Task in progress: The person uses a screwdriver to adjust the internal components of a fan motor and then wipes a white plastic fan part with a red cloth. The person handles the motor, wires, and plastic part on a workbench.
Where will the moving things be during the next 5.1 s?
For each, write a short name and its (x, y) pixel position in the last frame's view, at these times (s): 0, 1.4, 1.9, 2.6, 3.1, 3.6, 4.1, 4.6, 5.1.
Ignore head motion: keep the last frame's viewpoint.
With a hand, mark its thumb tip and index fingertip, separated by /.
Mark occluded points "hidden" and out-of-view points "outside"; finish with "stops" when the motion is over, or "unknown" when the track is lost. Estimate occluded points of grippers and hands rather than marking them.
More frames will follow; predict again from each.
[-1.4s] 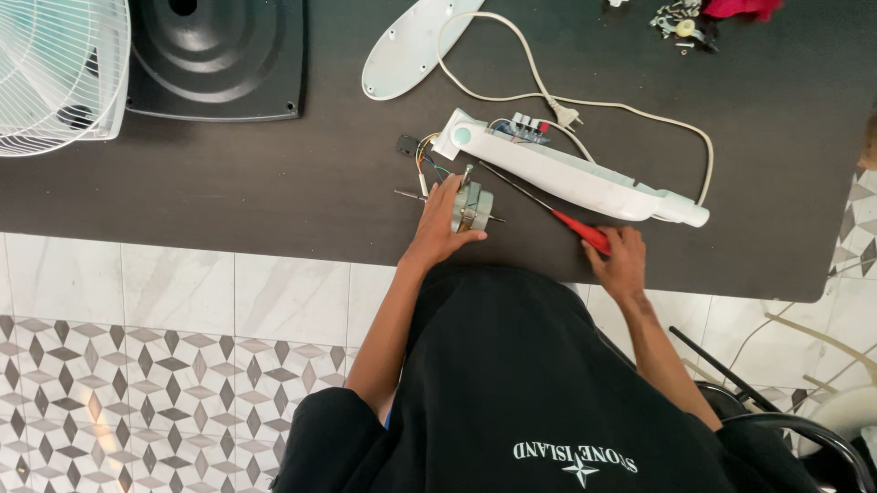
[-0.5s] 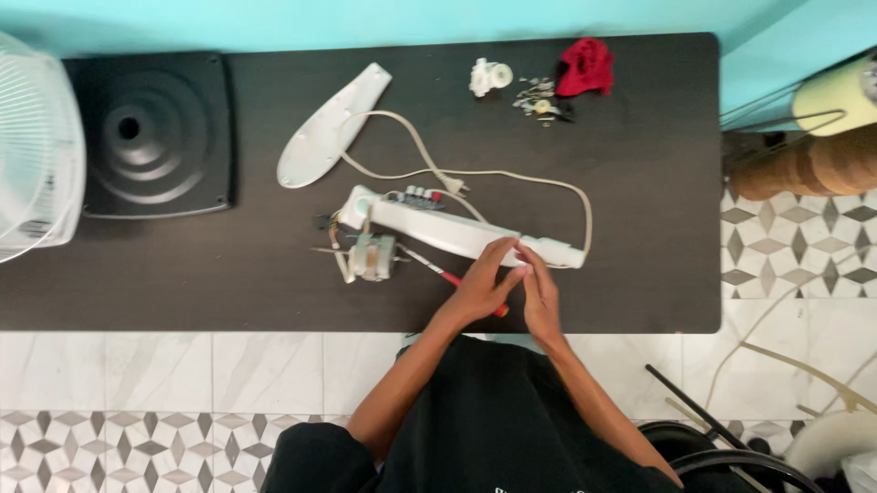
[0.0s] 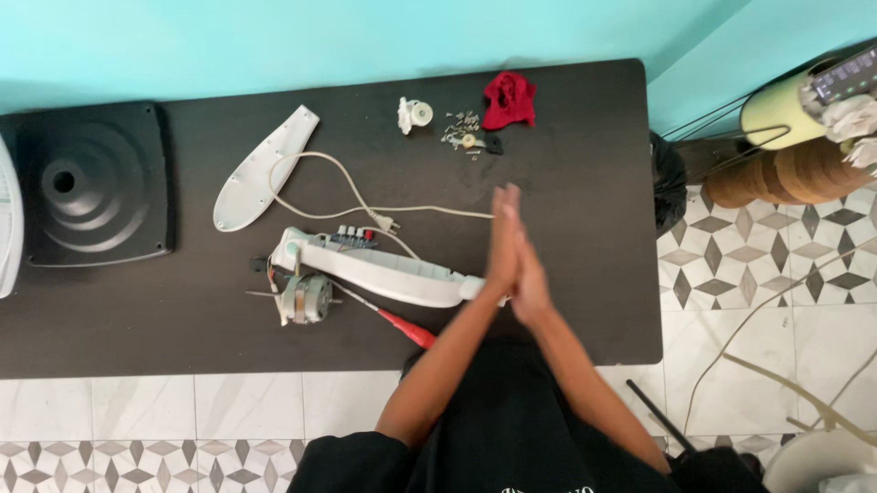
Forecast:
red cloth: (508, 100) (570, 199) (470, 236) (326, 324) (259, 348) (265, 328) (312, 279) (350, 282) (324, 285)
left hand: (514, 216)/(511, 185) (560, 210)/(550, 190) (443, 231)/(457, 231) (272, 320)/(290, 305) (223, 367)/(202, 348) (195, 351)/(182, 332) (259, 309)/(270, 281) (306, 304)/(292, 285) (264, 307)/(244, 287)
right hand: (524, 239)/(513, 219) (586, 193)/(593, 191) (483, 256)/(491, 247) (343, 315)/(338, 308) (242, 383)/(244, 334) (258, 338)/(263, 322) (330, 286)/(321, 298) (387, 259)/(380, 268) (351, 268)/(351, 244)

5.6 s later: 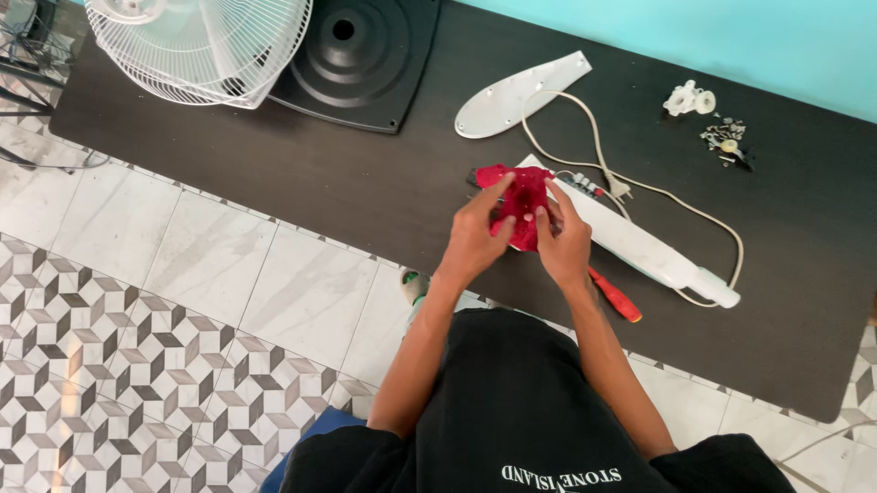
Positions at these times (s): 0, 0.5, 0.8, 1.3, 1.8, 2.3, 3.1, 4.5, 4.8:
red cloth: (521, 203) (461, 185) (465, 206) (467, 210) (504, 221) (521, 213) (520, 222) (374, 143) (359, 139)
left hand: (514, 217)/(508, 170) (467, 216)/(465, 162) (447, 204)/(412, 160) (461, 182)/(446, 163) (479, 157)/(460, 179) (483, 171)/(486, 149) (497, 195)/(490, 193) (362, 152)/(363, 129) (348, 113)/(354, 107)
right hand: (540, 209)/(549, 178) (485, 198)/(491, 182) (488, 197)/(488, 191) (496, 211)/(503, 203) (524, 203)/(532, 193) (547, 203)/(551, 193) (533, 202)/(537, 191) (382, 152)/(390, 135) (382, 132)/(389, 132)

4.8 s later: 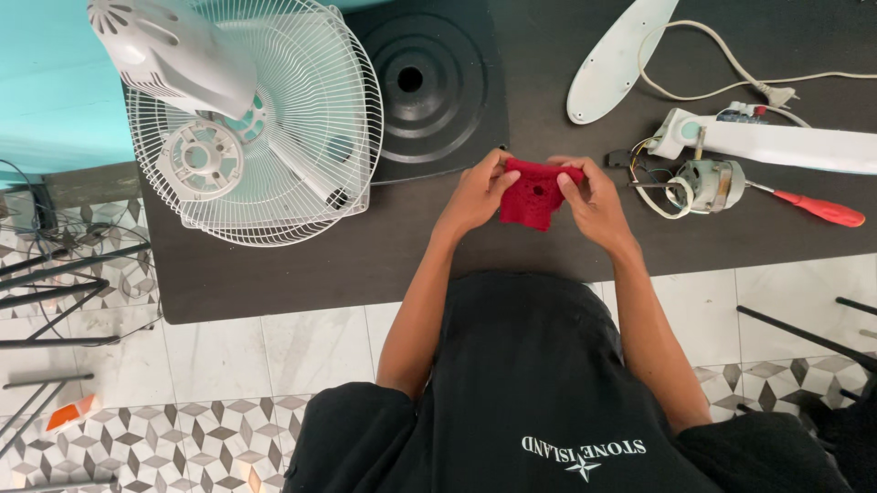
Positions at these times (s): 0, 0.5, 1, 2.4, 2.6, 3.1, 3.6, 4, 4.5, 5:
red cloth: (534, 192) (540, 184) (545, 200) (724, 179) (737, 179) (707, 161) (573, 165) (522, 207) (544, 175) (528, 194)
white oval plastic cover plate: (618, 58) (618, 58) (618, 58) (618, 58) (609, 79) (584, 127) (567, 165) (570, 167) stops
left hand: (517, 172)/(513, 161) (521, 175)/(517, 155) (513, 188)/(527, 181) (597, 143)/(560, 124) (588, 145)/(563, 103) (579, 186)/(540, 154) (541, 230)/(515, 192) (529, 232)/(505, 192) stops
right hand: (561, 176)/(563, 171) (560, 179)/(568, 155) (571, 196)/(568, 191) (731, 184)/(719, 165) (743, 181)/(730, 165) (710, 164)/(698, 145) (586, 182)/(577, 159) (533, 220)/(519, 207) (545, 189)/(541, 170) (533, 202)/(525, 184)

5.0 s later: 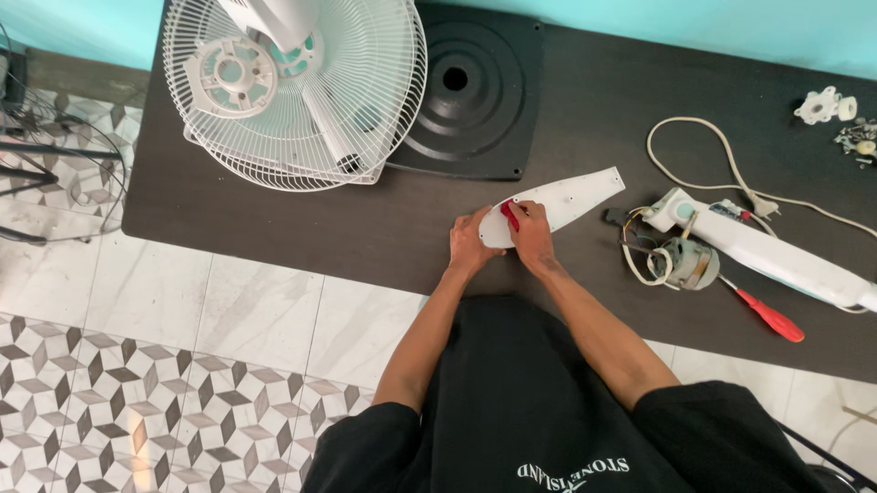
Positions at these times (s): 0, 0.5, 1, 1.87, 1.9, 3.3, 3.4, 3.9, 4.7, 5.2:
red cloth: (510, 215) (511, 219) (495, 228) (502, 236) (502, 235) (555, 234) (567, 237) (572, 259) (581, 265) (571, 259)
white oval plastic cover plate: (550, 207) (551, 208) (549, 211) (556, 210) (556, 209) (588, 207) (586, 208) (585, 228) (587, 230) (595, 223)
left hand: (504, 255)/(490, 207) (502, 255)/(489, 209) (502, 255)/(488, 208) (506, 254)/(494, 206) (507, 254)/(494, 206) (562, 247)/(540, 203) (601, 250)/(585, 217) (590, 259)/(558, 237) (563, 288)/(543, 248) (571, 279)/(546, 228)
right hand: (512, 224)/(511, 205) (508, 226)/(504, 210) (496, 235)/(492, 220) (508, 243)/(494, 231) (509, 245)/(495, 234) (562, 248)/(554, 235) (563, 253)/(557, 243) (573, 273)/(568, 257) (590, 279)/(579, 267) (577, 273)/(569, 260)

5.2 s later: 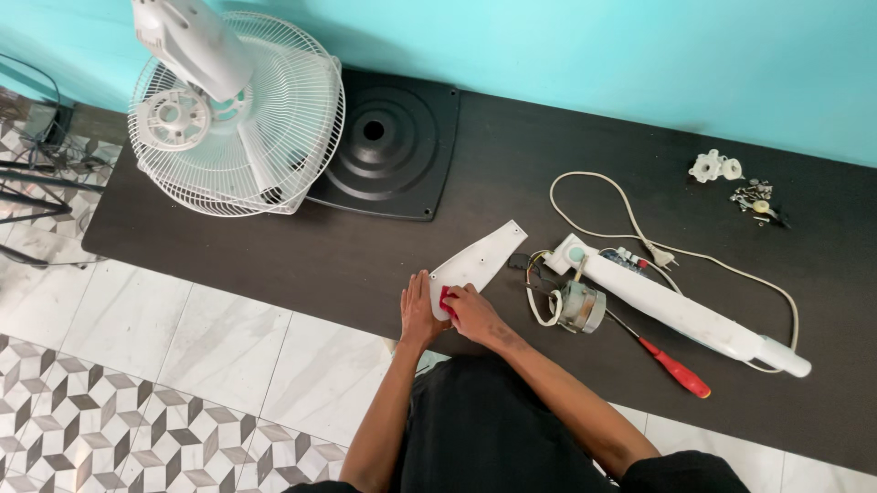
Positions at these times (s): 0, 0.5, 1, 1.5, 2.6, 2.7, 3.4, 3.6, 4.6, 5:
red cloth: (448, 301) (456, 288) (474, 277) (484, 277) (465, 278) (467, 279) (484, 258) (479, 254) (490, 241) (472, 267)
white oval plastic cover plate: (474, 268) (473, 272) (473, 272) (473, 276) (454, 275) (454, 275) (444, 275) (457, 273) (465, 265) (464, 271)
left hand: (453, 322)/(424, 270) (436, 323)/(424, 265) (435, 322)/(425, 265) (435, 324)/(423, 269) (413, 368)/(425, 303) (409, 352)/(418, 293) (436, 247)/(417, 254) (441, 295)/(419, 254) (433, 301)/(423, 243) (428, 301)/(426, 243)
right hand: (453, 316)/(445, 302) (470, 307)/(452, 289) (484, 289)/(474, 280) (484, 287)/(480, 279) (464, 288)/(463, 271) (464, 289)/(464, 272) (478, 264)/(483, 249) (480, 261)/(480, 244) (493, 257)/(483, 240) (481, 282)/(470, 269)

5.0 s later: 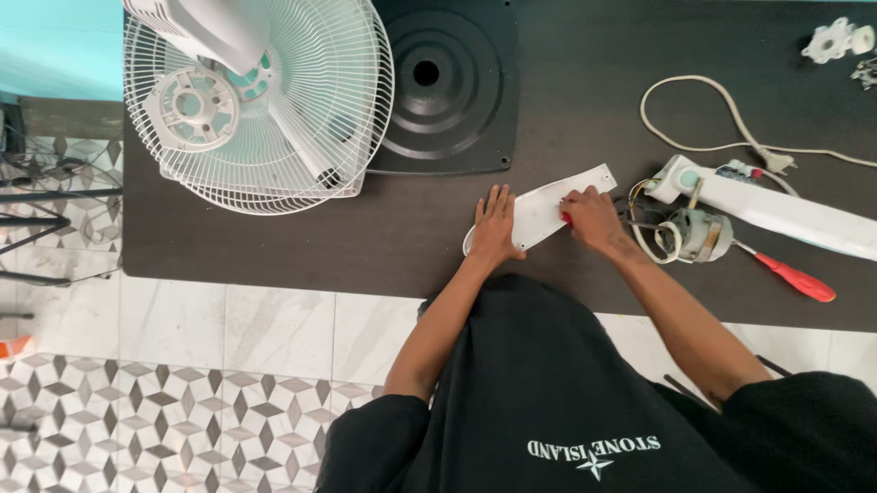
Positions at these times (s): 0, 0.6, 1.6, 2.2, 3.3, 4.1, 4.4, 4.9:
red cloth: (566, 212) (568, 211) (520, 224) (587, 183) (587, 162) (594, 162) (608, 164) (601, 171)
right hand: (579, 227)/(564, 215) (573, 218)/(558, 207) (526, 231)/(522, 213) (582, 186)/(590, 175) (580, 164)/(589, 154) (583, 162)/(592, 160) (600, 158)/(609, 159) (592, 177)/(604, 166)

